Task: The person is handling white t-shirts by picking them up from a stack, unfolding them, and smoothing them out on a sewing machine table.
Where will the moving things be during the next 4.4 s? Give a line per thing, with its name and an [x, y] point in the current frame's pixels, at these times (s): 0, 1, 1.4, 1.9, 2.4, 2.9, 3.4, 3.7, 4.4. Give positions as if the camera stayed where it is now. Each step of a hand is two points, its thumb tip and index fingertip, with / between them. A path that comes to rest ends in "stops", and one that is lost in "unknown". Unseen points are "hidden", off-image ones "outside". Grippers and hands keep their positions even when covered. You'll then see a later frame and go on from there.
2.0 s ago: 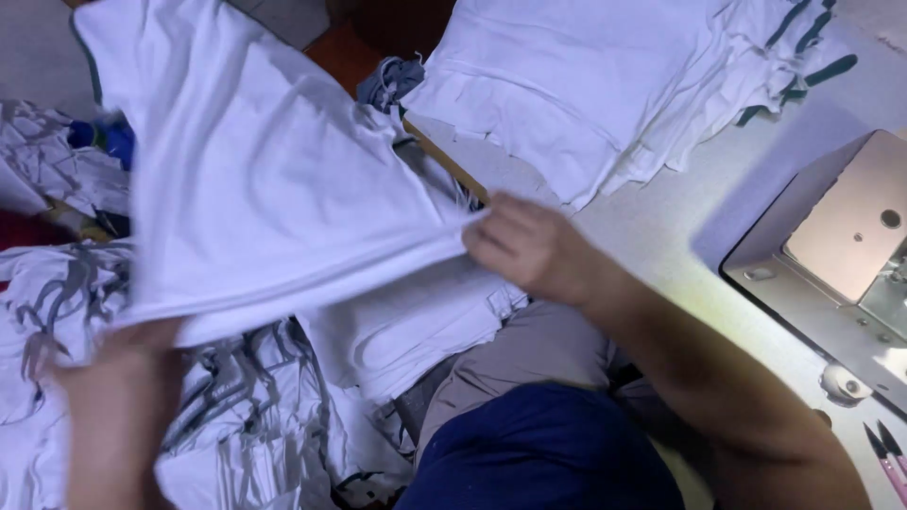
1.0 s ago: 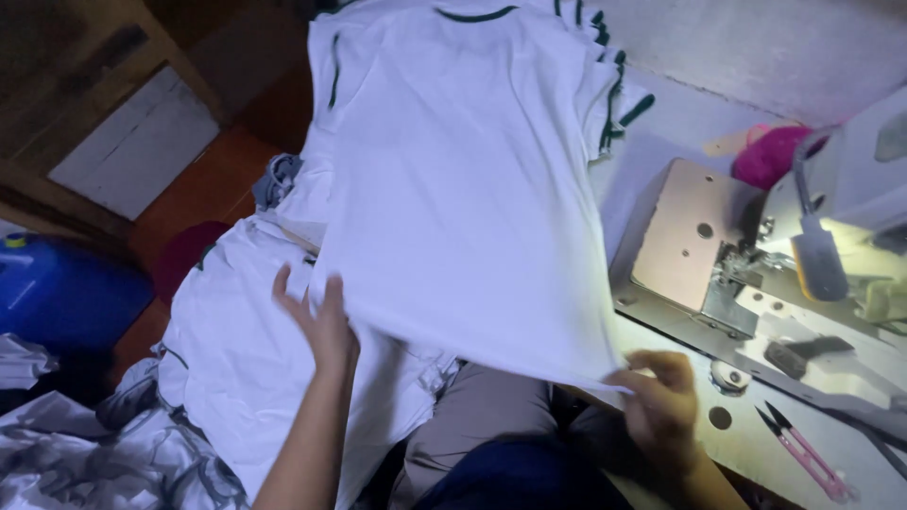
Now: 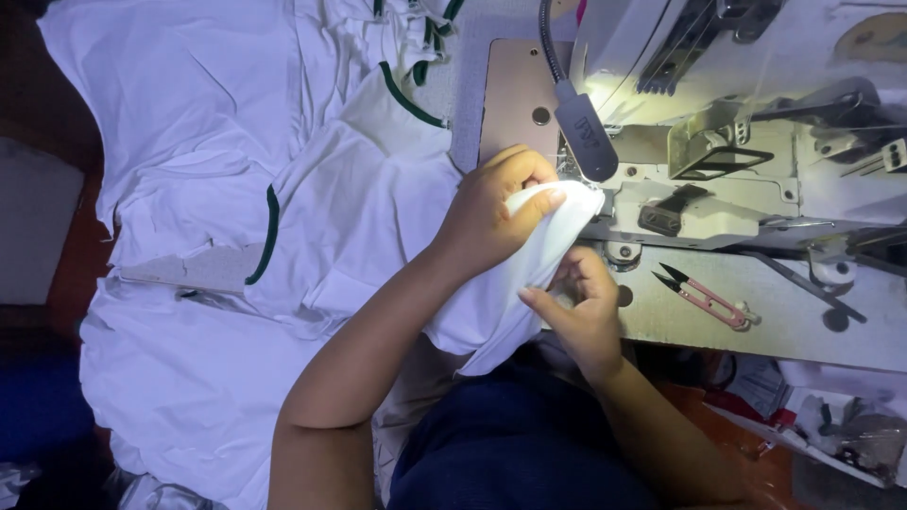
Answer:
white t-shirt with green trim: [404, 234] [454, 262] [448, 267] [434, 281] [410, 253] [418, 273] [461, 283] [470, 281] [479, 268]
left hand: [561, 191]/[550, 190] [563, 176]/[556, 167] [549, 199]/[544, 198] [546, 194]/[542, 201] [541, 262]/[538, 268] [425, 275]/[428, 257] [509, 162]/[501, 164] [526, 163]/[510, 171] [499, 151]/[486, 168]
right hand: [530, 284]/[545, 261] [567, 276]/[577, 243] [579, 252]/[580, 251] [542, 272]/[552, 266] [534, 278]/[551, 282] [622, 288]/[660, 252] [623, 326]/[632, 311] [560, 272]/[602, 252] [614, 262]/[616, 266]

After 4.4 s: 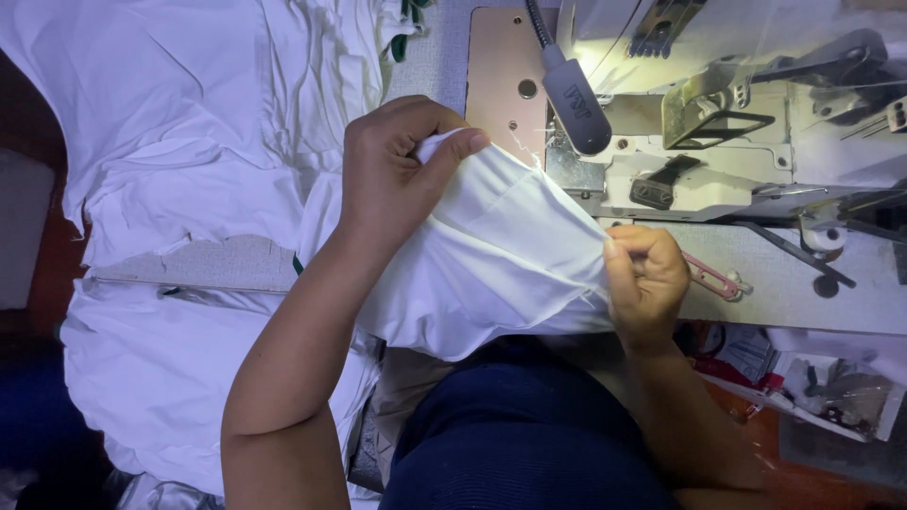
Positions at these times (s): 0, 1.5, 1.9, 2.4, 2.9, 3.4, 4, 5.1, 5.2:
white t-shirt with green trim: [468, 255] [411, 249] [407, 252] [468, 253] [476, 238] [483, 243] [492, 225] [371, 297] [352, 270]
left hand: [485, 128]/[471, 148] [476, 264]/[467, 249] [470, 265]/[435, 307] [531, 113]/[528, 107] [541, 70]/[556, 72] [542, 72]/[570, 40] [538, 30]/[565, 21] [209, 311]/[196, 260] [142, 252]/[167, 246]
right hand: [607, 240]/[609, 244] [619, 254]/[640, 238] [624, 253]/[630, 251] [551, 281]/[560, 239] [555, 256]/[550, 236] [553, 266]/[549, 246] [558, 242]/[553, 224] [577, 181]/[562, 185] [571, 181]/[551, 167]

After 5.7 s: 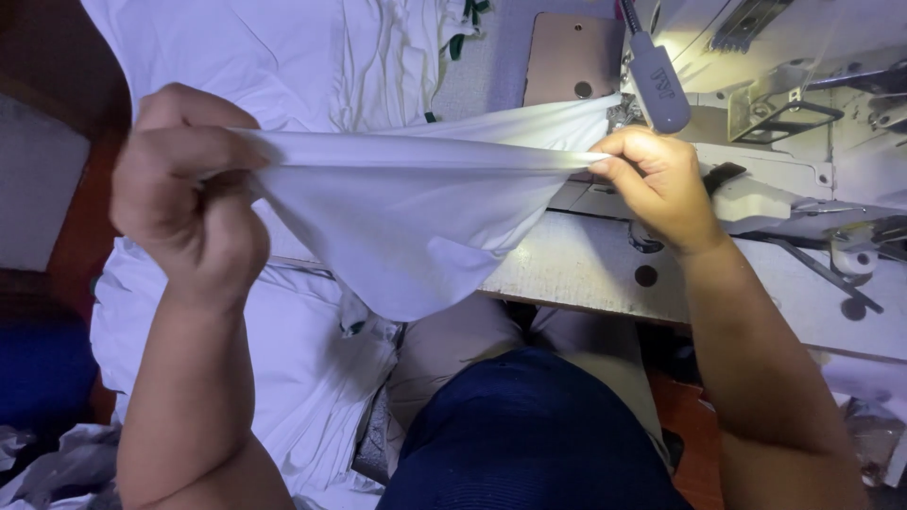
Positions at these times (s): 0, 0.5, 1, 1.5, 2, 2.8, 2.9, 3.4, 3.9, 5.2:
white t-shirt with green trim: [418, 213] [413, 230] [514, 227] [515, 199] [510, 171] [484, 166] [480, 169] [494, 168] [529, 181] [485, 189]
left hand: [223, 170]/[247, 162] [230, 252]/[267, 282] [479, 191]/[487, 175] [469, 120]/[454, 105] [481, 125]/[456, 59] [432, 167]/[455, 173] [427, 172]/[457, 178] [563, 246]/[551, 187] [481, 165]/[523, 154] [318, 264]/[313, 227]
right hand: [593, 159]/[588, 164] [546, 190]/[545, 191] [558, 381]/[543, 372] [565, 319]/[554, 311] [581, 240]/[571, 238] [589, 167]/[581, 170] [577, 169]/[572, 172] [576, 329]/[561, 309] [567, 317]/[560, 311] [626, 166]/[599, 156]

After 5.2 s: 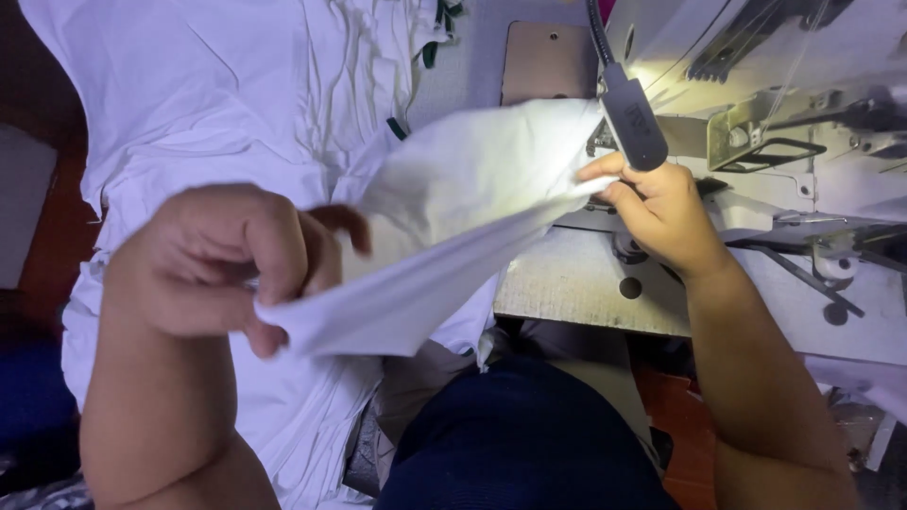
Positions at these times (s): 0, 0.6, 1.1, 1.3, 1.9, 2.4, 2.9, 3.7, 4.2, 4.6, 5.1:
white t-shirt with green trim: [461, 227] [431, 214] [485, 247] [492, 260] [500, 246] [500, 217] [494, 217] [404, 251] [494, 257] [483, 226] [478, 188]
left hand: [273, 341]/[266, 301] [229, 118]/[229, 107] [418, 426]/[441, 395] [487, 217]/[477, 117] [565, 168]/[580, 112] [562, 103]/[578, 62] [485, 206]/[495, 197] [84, 256]/[54, 252] [468, 208]/[461, 159] [406, 142]/[379, 103] [380, 95]/[374, 43]
right hand: [608, 187]/[581, 177] [588, 179]/[574, 173] [553, 359]/[542, 366] [547, 406]/[531, 396] [558, 349]/[540, 342] [580, 285]/[553, 272] [592, 236]/[576, 230] [535, 224]/[542, 224] [536, 459]/[522, 443] [539, 412]/[536, 407] [553, 305]/[547, 298]

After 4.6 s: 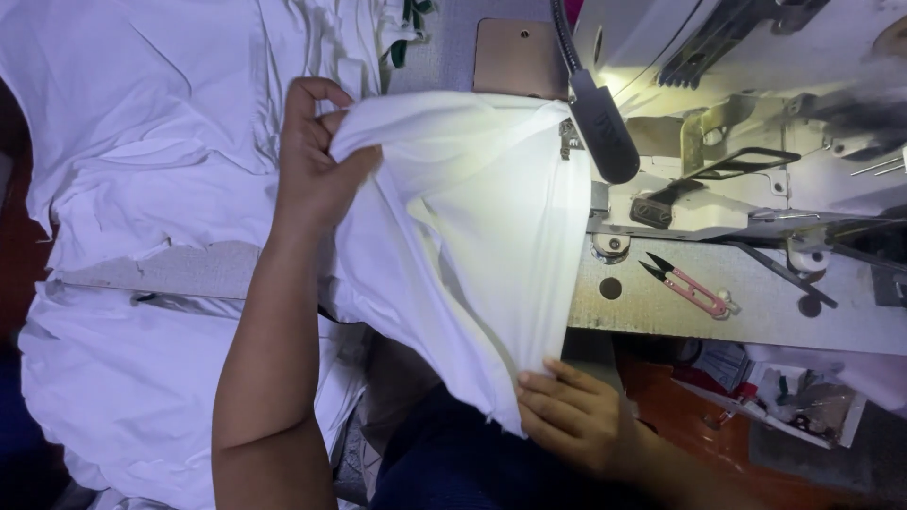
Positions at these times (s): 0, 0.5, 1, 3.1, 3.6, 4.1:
white t-shirt with green trim: [461, 234] [454, 194] [460, 192] [443, 187] [443, 174] [447, 200]
left hand: [377, 148]/[345, 109] [347, 99]/[337, 45] [408, 242]/[402, 251] [548, 121]/[569, 77] [534, 114]/[554, 73] [473, 18]/[476, 8]
right hand: [524, 421]/[521, 415] [536, 311]/[529, 304] [568, 244]/[553, 251] unknown

